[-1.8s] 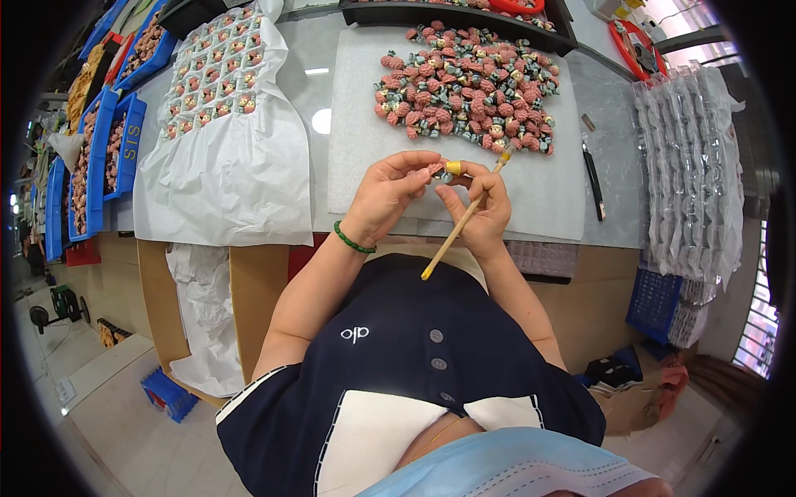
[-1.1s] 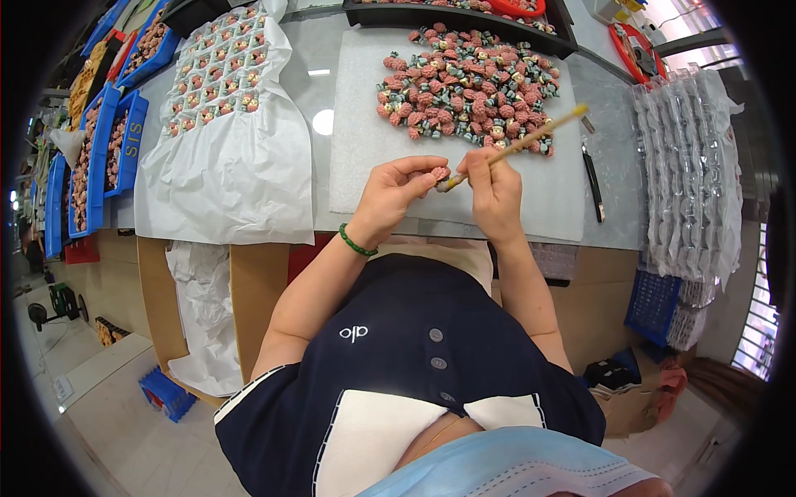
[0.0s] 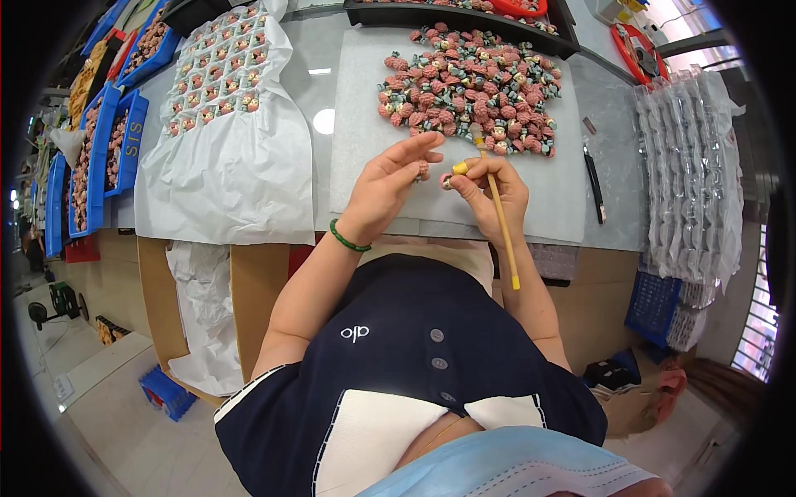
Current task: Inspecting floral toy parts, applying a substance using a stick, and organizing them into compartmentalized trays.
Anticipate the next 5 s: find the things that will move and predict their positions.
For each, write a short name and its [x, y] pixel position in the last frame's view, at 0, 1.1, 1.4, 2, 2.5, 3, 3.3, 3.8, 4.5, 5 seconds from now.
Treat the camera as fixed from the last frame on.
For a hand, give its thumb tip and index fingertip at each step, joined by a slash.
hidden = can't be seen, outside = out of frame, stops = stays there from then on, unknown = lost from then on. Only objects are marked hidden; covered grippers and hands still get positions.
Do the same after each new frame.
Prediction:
wooden brush with yellow ends: [500, 214] [379, 218] [394, 206] [485, 214] [515, 218] [492, 218] [494, 217] [503, 216] [498, 221] [497, 219]
small pink and grey figurine: [448, 181] hidden hidden [179, 146] stops
small pink and grey figurine: [422, 170] [120, 173] hidden hidden hidden hidden hidden hidden hidden hidden
small pink and grey figurine: hidden hidden hidden hidden [442, 138] [464, 172] [452, 175] [444, 171] [432, 166] [439, 171]
small pink and grey figurine: hidden hidden hidden hidden hidden hidden hidden [430, 130] [459, 173] [464, 176]
left hand: [425, 165]/[433, 134] [126, 168]/[119, 166] [161, 143]/[145, 147] [361, 107]/[361, 90] [435, 135]/[439, 124] [453, 165]/[462, 152] [446, 164]/[450, 145] [441, 142]/[431, 130] [451, 167]/[454, 156] [453, 179]/[456, 157]
right hand: [454, 181]/[468, 174] [347, 183]/[356, 182] [360, 175]/[370, 171] [452, 182]/[463, 178] [493, 180]/[490, 173] [467, 184]/[481, 176] [467, 186]/[483, 180] [483, 180]/[490, 173] [471, 187]/[488, 179] [469, 188]/[487, 185]

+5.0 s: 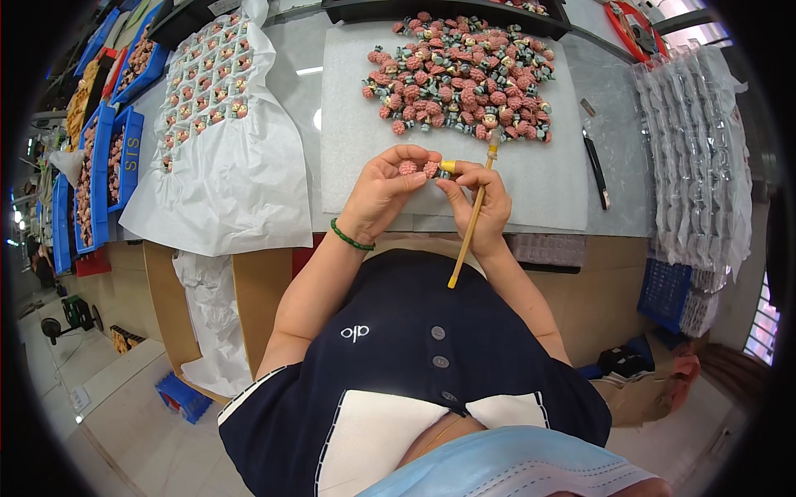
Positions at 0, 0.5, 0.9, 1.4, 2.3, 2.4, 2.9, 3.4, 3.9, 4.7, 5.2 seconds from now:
wooden brush with yellow ends: [474, 215] [476, 218] [520, 199] [483, 225] [522, 173] [513, 179] [472, 214] [478, 213] [489, 215] [357, 240] [388, 216]
small pink and grey figurine: [435, 170] [436, 173] [428, 167] [422, 167] [431, 171] [430, 169] [435, 171] [438, 171] [437, 177] [247, 139] [209, 149]
left hand: [423, 175]/[426, 151] [420, 167]/[429, 152] [420, 171]/[426, 156] [414, 169]/[420, 151] [423, 169]/[433, 154] [424, 168]/[434, 155] [423, 169]/[433, 156] [423, 170]/[437, 159] [420, 160]/[430, 139] [199, 172]/[191, 151] [162, 159]/[151, 162]
right hand: [442, 183]/[461, 179] [441, 187]/[460, 177] [480, 166]/[465, 146] [440, 183]/[441, 181] [456, 154]/[456, 158] [451, 168]/[449, 171] [437, 185]/[451, 178] [437, 189]/[459, 181] [443, 185]/[461, 173] [322, 198]/[334, 189] [357, 179]/[365, 173]

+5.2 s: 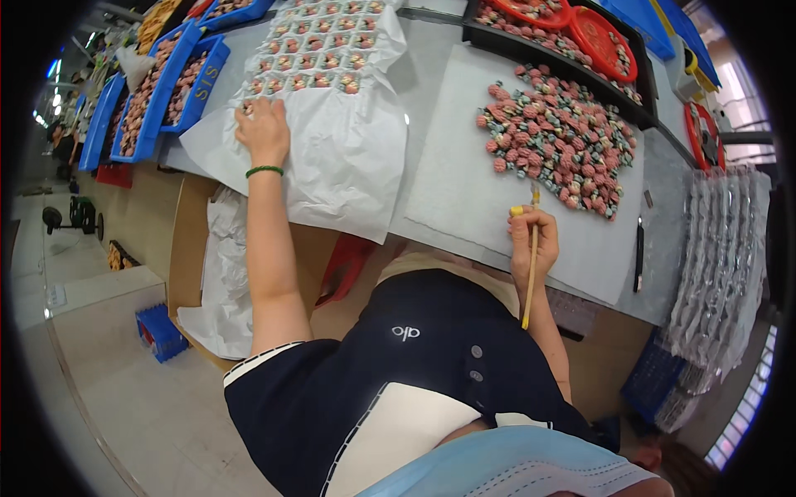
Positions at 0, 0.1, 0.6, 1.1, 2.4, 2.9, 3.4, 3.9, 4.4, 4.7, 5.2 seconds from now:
wooden brush with yellow ends: [532, 258] [534, 260] [546, 270] [546, 270] [568, 275] [596, 231] [603, 260] [619, 254] [609, 245] stops
small pink and grey figurine: [331, 115] [319, 114] [270, 111] stops
small pink and grey figurine: hidden hidden hidden [544, 204] [556, 226] [557, 232] [572, 241] [583, 237] [561, 230] [545, 226] [548, 220]
small pink and grey figurine: hidden hidden hidden hidden [506, 171] [506, 171] [506, 171] [506, 171] [511, 178] [533, 215] [529, 221]
left hand: [282, 105]/[264, 102] [293, 105]/[271, 100] [513, 142]/[517, 126] [542, 208]/[544, 196] [552, 221]/[557, 210] [552, 231]/[558, 220] [569, 234]/[575, 226] [586, 225]/[588, 217] [556, 205]/[558, 191] [568, 232]/[569, 217] [556, 224]/[559, 219]
right hand: [517, 219]/[522, 216] [527, 219]/[533, 217] [565, 241]/[569, 238] [578, 242]/[573, 236] [609, 245]/[601, 224] [600, 232]/[582, 232] [620, 244]/[607, 242] [657, 257]/[658, 242] [614, 254]/[625, 237] [571, 240]/[575, 228] [560, 243]/[567, 230]

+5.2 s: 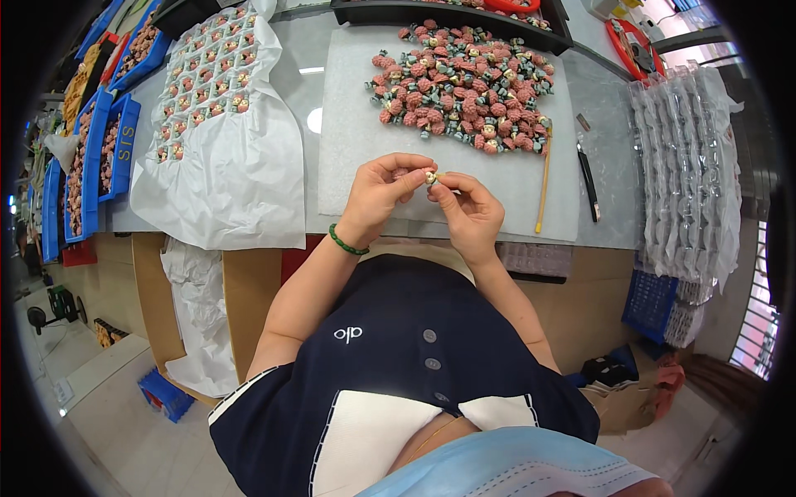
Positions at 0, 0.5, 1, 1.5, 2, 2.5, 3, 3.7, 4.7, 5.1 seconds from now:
small pink and grey figurine: [430, 178] [439, 178] [432, 178] [332, 151] [168, 145] [181, 145] [194, 145] stops
small pink and grey figurine: hidden hidden hidden hidden hidden [443, 123] [435, 155] [437, 176] [407, 173] [394, 172]
left hand: [423, 174]/[430, 165] [415, 166]/[422, 143] [417, 177]/[425, 155] [288, 180]/[276, 147] [180, 141]/[172, 141] [214, 123]/[187, 113] [425, 166]/[431, 146] [428, 169]/[436, 158] [419, 159]/[437, 161] [417, 168]/[425, 157]
right hand: [437, 193]/[442, 176] [447, 195]/[457, 177] [432, 192]/[443, 175] [371, 184]/[364, 179] [391, 175]/[385, 172] [442, 129]/[443, 104] [442, 153]/[446, 138] [436, 187]/[447, 179] [435, 177]/[440, 151] [436, 183]/[439, 169]

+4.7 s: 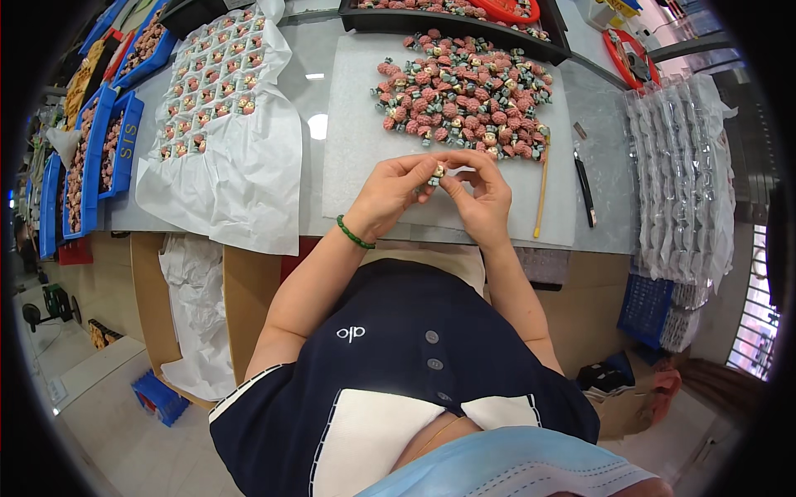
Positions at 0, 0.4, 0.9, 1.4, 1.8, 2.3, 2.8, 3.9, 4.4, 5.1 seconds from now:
wooden brush with yellow ends: [542, 185] [542, 185] [542, 185] [542, 185] [544, 182] [562, 187] [578, 202] [500, 224] [494, 221] [504, 204]
small pink and grey figurine: [420, 173] [408, 172] [416, 170] [423, 161] hidden hidden hidden [471, 189] hidden hidden
small pink and grey figurine: [438, 173] [435, 174] [436, 177] [439, 183] [451, 180] [459, 182] [468, 180] [468, 184] [466, 181] [289, 123]
left hand: [432, 160]/[448, 163] [430, 168]/[437, 158] [421, 173]/[433, 156] [427, 162]/[432, 149] [482, 169]/[488, 169] [510, 182]/[510, 173] [481, 173]/[488, 169] [484, 172]/[492, 163] [512, 192]/[512, 168] [261, 136]/[252, 113]
right hand: [446, 177]/[451, 153] [447, 183]/[450, 170] [446, 188]/[464, 158] [446, 193]/[454, 171] [576, 171]/[588, 157] [610, 185]/[613, 165] [583, 194]/[558, 186] [511, 187]/[523, 183] [531, 193]/[538, 189] [451, 169]/[456, 168]

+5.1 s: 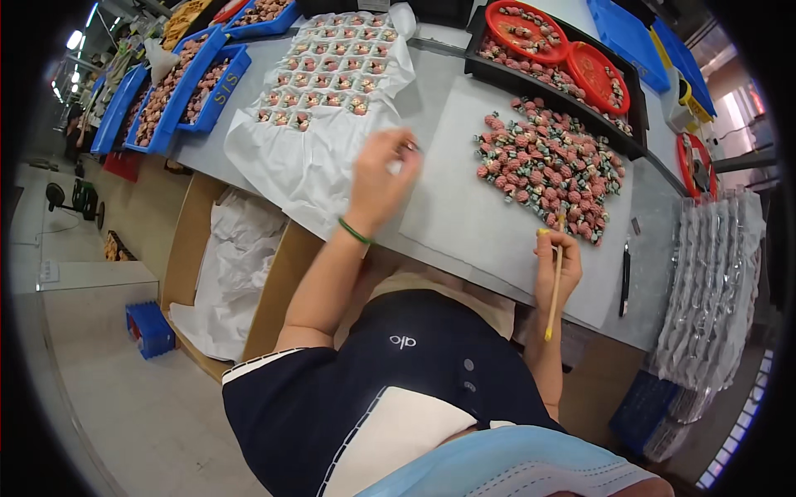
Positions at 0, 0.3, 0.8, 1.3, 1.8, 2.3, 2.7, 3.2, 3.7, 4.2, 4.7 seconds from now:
wooden brush with yellow ends: [556, 276] [574, 283] [630, 294] [612, 309] [586, 297] [557, 290] [547, 301] [570, 291] [575, 290] [568, 291] [566, 287]
small pink and grey figurine: [409, 147] [325, 122] [331, 128] [336, 133] stops
small pink and grey figurine: hidden hidden hidden [559, 191] [563, 246] [523, 263] [526, 253] [555, 241] [560, 241] [555, 244] [556, 248]
left hand: [411, 155]/[411, 134] [333, 124]/[326, 113] [398, 136]/[368, 114] [559, 198]/[560, 182] [564, 217]/[568, 220] [522, 243]/[526, 232] [522, 253]/[529, 239] [549, 234]/[557, 226] [557, 229]/[565, 225] [551, 233]/[556, 230] [550, 239]/[556, 233]
right hand: [544, 237]/[547, 237] [563, 248]/[566, 244] [634, 269]/[637, 266] [608, 277]/[611, 263] [567, 260]/[581, 254] [552, 256]/[561, 254] [534, 264]/[543, 260] [553, 256]/[564, 255] [558, 258]/[573, 254] [549, 258]/[562, 252] [551, 256]/[563, 257]

